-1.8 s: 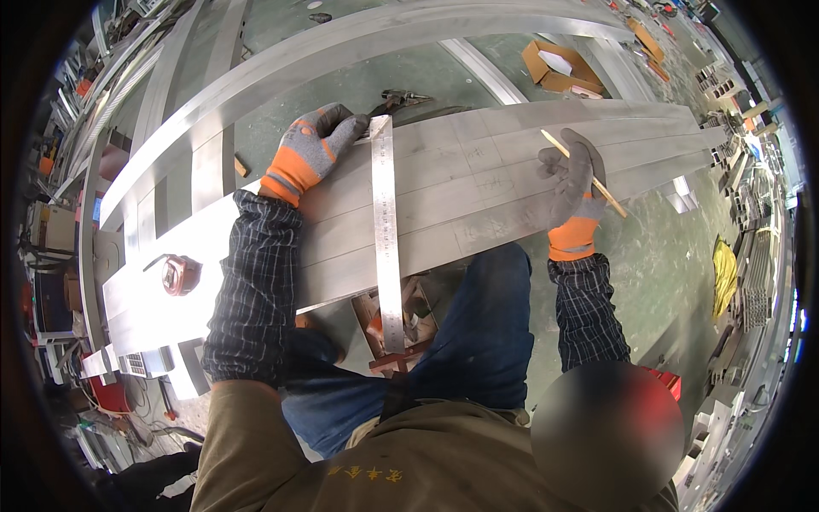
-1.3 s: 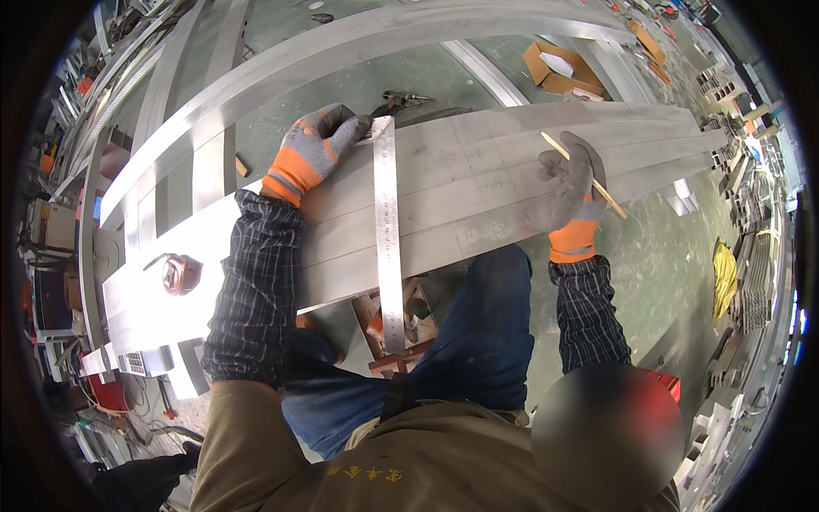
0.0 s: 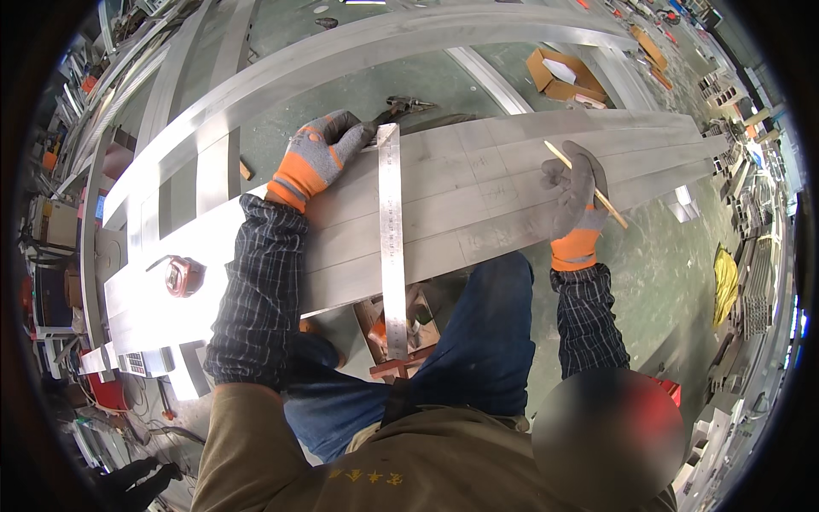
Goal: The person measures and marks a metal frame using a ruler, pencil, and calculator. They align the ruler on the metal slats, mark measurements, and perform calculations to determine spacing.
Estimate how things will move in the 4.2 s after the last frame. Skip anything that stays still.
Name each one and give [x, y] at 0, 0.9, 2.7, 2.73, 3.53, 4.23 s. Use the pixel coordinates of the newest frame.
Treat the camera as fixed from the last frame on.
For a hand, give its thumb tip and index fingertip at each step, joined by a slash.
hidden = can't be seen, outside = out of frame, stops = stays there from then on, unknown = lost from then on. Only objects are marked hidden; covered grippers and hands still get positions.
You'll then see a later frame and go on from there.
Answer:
steel try square: [392, 218] [390, 217] [397, 209] [397, 210] [112, 275] [177, 181]
wooden pencil: [587, 184] [586, 184] [583, 180] [582, 180] [575, 160] [580, 159]
left hand: [362, 130]/[361, 134] [366, 129]/[361, 133] [359, 125]/[358, 127] [360, 123]/[357, 124] [112, 255]/[122, 248] [146, 209]/[157, 213]
right hand: [582, 164]/[566, 147] [583, 165]/[566, 146] [572, 160]/[559, 144] [568, 157]/[555, 143] [569, 136]/[552, 130] [575, 145]/[569, 133]

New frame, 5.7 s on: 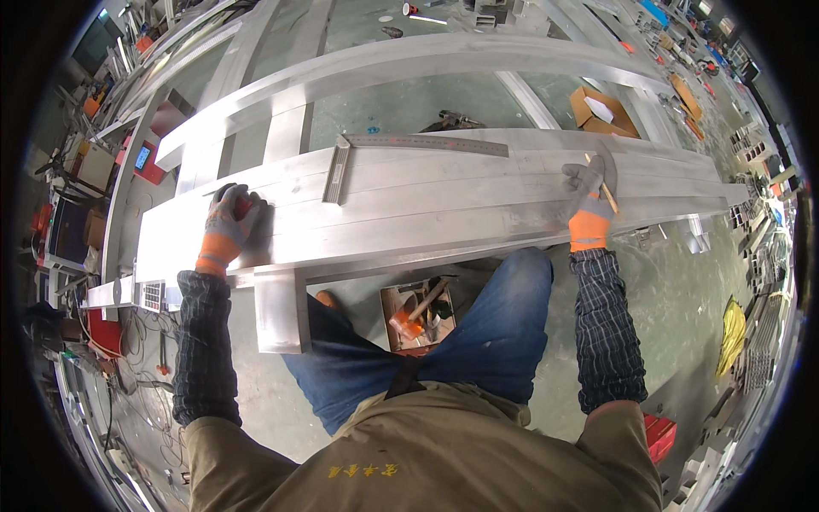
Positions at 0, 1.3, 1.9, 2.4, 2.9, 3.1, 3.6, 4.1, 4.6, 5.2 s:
steel try square: [403, 142] [403, 142] [403, 142] [403, 142] [403, 142] [394, 142] [389, 81] [373, 50] [381, 47] [381, 47]
wooden pencil: [603, 184] [614, 188] [616, 191] [615, 191] [552, 171] [455, 146] [452, 93] [415, 40] [516, 113] [601, 278]
red tape measure: [241, 205] [234, 238] [233, 238] [234, 238] [241, 236] [240, 237] [244, 239] [242, 242] [272, 134] [302, 137]
left hand: [256, 206]/[242, 188] [246, 230]/[231, 216] [245, 230]/[231, 216] [244, 230]/[232, 214] [255, 231]/[241, 215] [258, 232]/[244, 216] [261, 236]/[246, 216] [264, 241]/[246, 218] [288, 134]/[275, 126] [315, 148]/[310, 122]
right hand: [596, 159]/[592, 148] [604, 162]/[596, 153] [604, 161]/[594, 152] [602, 164]/[592, 153] [532, 164]/[532, 135] [438, 161]/[439, 126] [434, 96]/[439, 77] [405, 49]/[406, 39] [499, 109]/[492, 89] [587, 261]/[594, 244]

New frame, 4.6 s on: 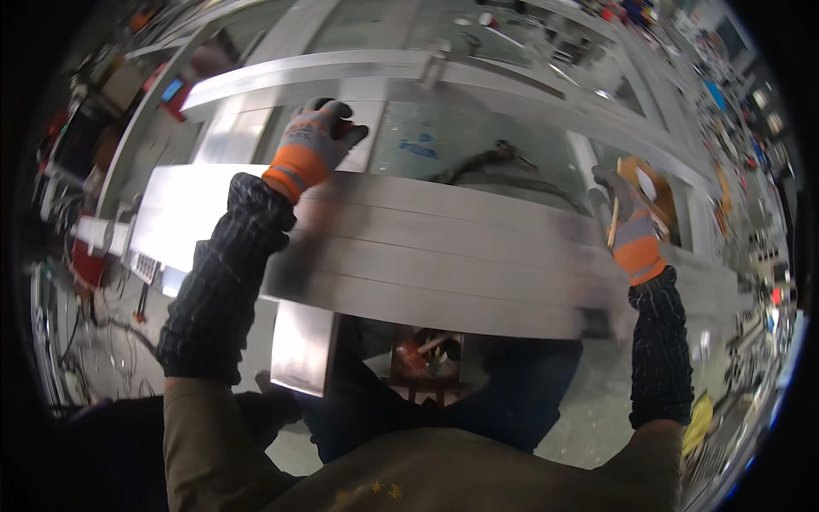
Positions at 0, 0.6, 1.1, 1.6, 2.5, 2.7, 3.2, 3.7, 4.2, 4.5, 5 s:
wooden pencil: [614, 209] [624, 382] [596, 380] [608, 356] hidden hidden hidden hidden hidden hidden hidden
red tape measure: [339, 128] [374, 143] [351, 140] [351, 140] [351, 140] [351, 140] [351, 140] [362, 135] [365, 106] [371, 58] [365, 63]
long aluminum slat: [467, 205] [467, 205] [467, 205] [467, 205] [471, 201] [481, 197] [489, 190] [466, 192] [473, 196] [470, 203] [488, 205]
left hand: [359, 135]/[344, 119] [387, 163]/[389, 129] [408, 204]/[405, 162] [452, 223]/[439, 170] [435, 213]/[403, 162] [434, 197]/[389, 176] [440, 185]/[395, 175] [380, 150]/[357, 114] [380, 117]/[360, 92] [373, 64]/[350, 46] [423, 211]/[416, 157]
right hand: [599, 197]/[601, 173] [619, 364]/[630, 351] [596, 366]/[607, 352] [613, 339]/[612, 328] [590, 214]/[597, 205] [600, 210]/[608, 206] [614, 201]/[616, 203] [601, 209]/[599, 203] [597, 213]/[605, 209] [597, 212]/[601, 209] [584, 200]/[593, 205]

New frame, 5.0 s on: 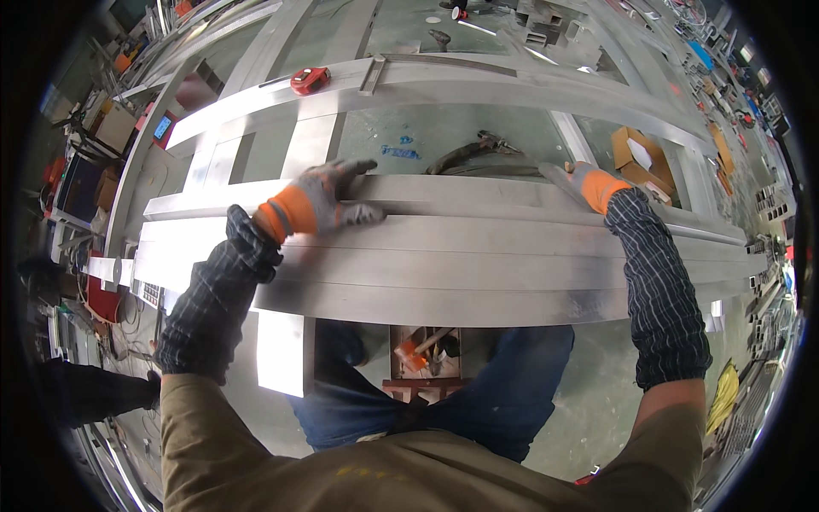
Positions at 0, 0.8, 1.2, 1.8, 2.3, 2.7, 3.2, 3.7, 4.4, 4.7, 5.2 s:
wooden pencil: hidden hidden [608, 193] [570, 134] [573, 216] [588, 199] [603, 224] [587, 182] [618, 275] [621, 276] [618, 267]
long aluminum slat: [461, 195] [462, 183] [462, 171] [479, 134] [451, 129] stops
long aluminum slat: [458, 236] [458, 236] [458, 236] [458, 236] [476, 228] [450, 211] [459, 211] [453, 174] [448, 169] stops
long aluminum slat: [457, 270] [457, 270] [457, 270] [457, 270] [457, 270] [457, 270] [457, 270] [457, 270] [459, 257] stops
left hand: [372, 207]/[364, 158] [389, 193]/[363, 166] [391, 178]/[366, 152] [355, 150]/[344, 120] [355, 229]/[355, 194] [368, 228]/[362, 183] [373, 226]/[353, 178] [370, 203]/[349, 160] [355, 321]/[350, 233] [355, 307]/[347, 230] [345, 272]/[347, 224]
right hand: [557, 172]/[570, 176] [598, 203]/[599, 177] [592, 191]/[595, 168] [550, 150]/[566, 122] [560, 218]/[573, 195] [564, 201]/[565, 187] [581, 231]/[588, 192] [571, 198]/[579, 162] [594, 274]/[602, 235] [607, 263]/[599, 237] [595, 265]/[596, 234]

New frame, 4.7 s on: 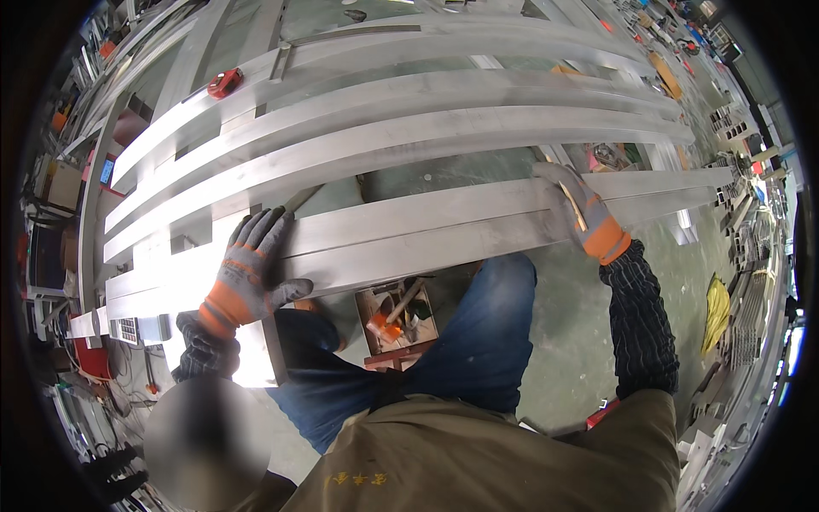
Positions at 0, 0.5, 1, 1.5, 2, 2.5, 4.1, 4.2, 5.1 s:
wooden pencil: [572, 205] [566, 196] [566, 182] [558, 158] [530, 144] [529, 138] [520, 128] stops
long aluminum slat: [399, 218] [400, 212] [382, 209] [377, 179] [387, 173] [387, 173] [385, 148] [374, 154] [367, 158]
left hand: [307, 287]/[284, 214] [289, 255]/[283, 208] [294, 250]/[285, 202] [284, 225]/[268, 178] [281, 221]/[266, 171] [288, 225]/[275, 151] [293, 190]/[269, 132] [289, 139]/[252, 88] [260, 124]/[235, 108]
right hand: [553, 194]/[540, 170] [542, 198]/[536, 166] [545, 201]/[539, 163] [550, 172]/[548, 137] [518, 166]/[521, 123] [522, 172]/[523, 116] [516, 142]/[510, 111] [515, 145]/[509, 103] [519, 158]/[523, 109]

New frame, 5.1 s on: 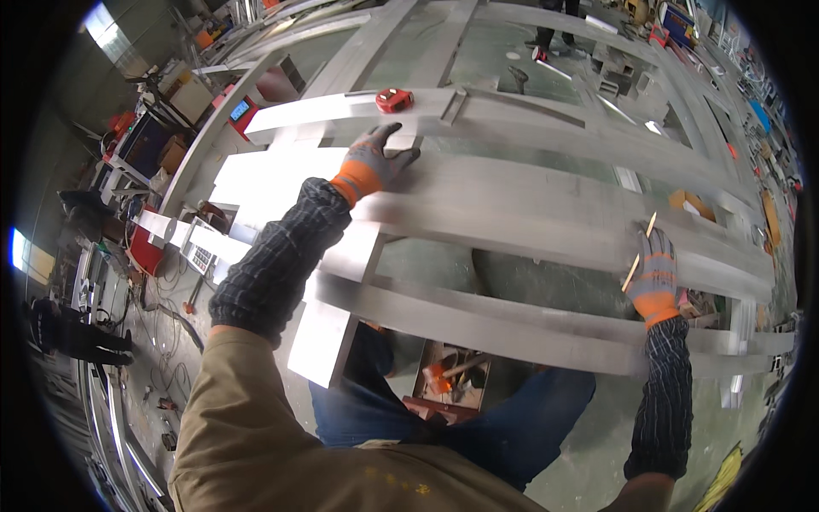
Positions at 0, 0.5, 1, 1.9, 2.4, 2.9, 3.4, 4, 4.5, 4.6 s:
wooden pencil: [639, 252] [638, 251] [637, 252] [662, 280] [658, 296] [650, 319] [646, 318] [636, 322] stops
long aluminum slat: [500, 198] [500, 198] [500, 198] [500, 198] [500, 198] [500, 198] [500, 198] [519, 197] stops
long aluminum slat: [494, 228] [494, 228] [494, 228] [504, 248] [502, 269] [500, 281] [540, 299] [506, 295] stops
left hand: [417, 154]/[397, 126] [411, 168]/[395, 139] [465, 200]/[458, 152] [464, 267]/[498, 222] [471, 290]/[483, 240] [474, 292]/[476, 255] [450, 300]/[464, 261] [459, 206]/[450, 142] [459, 216]/[458, 153] [460, 219]/[459, 155]
right hand: [624, 278]/[644, 234] [625, 277]/[641, 231] [626, 277]/[640, 230] [649, 301]/[658, 254] [647, 325]/[649, 280] [639, 333]/[637, 289] [624, 317]/[630, 290] [624, 320]/[629, 297] stops

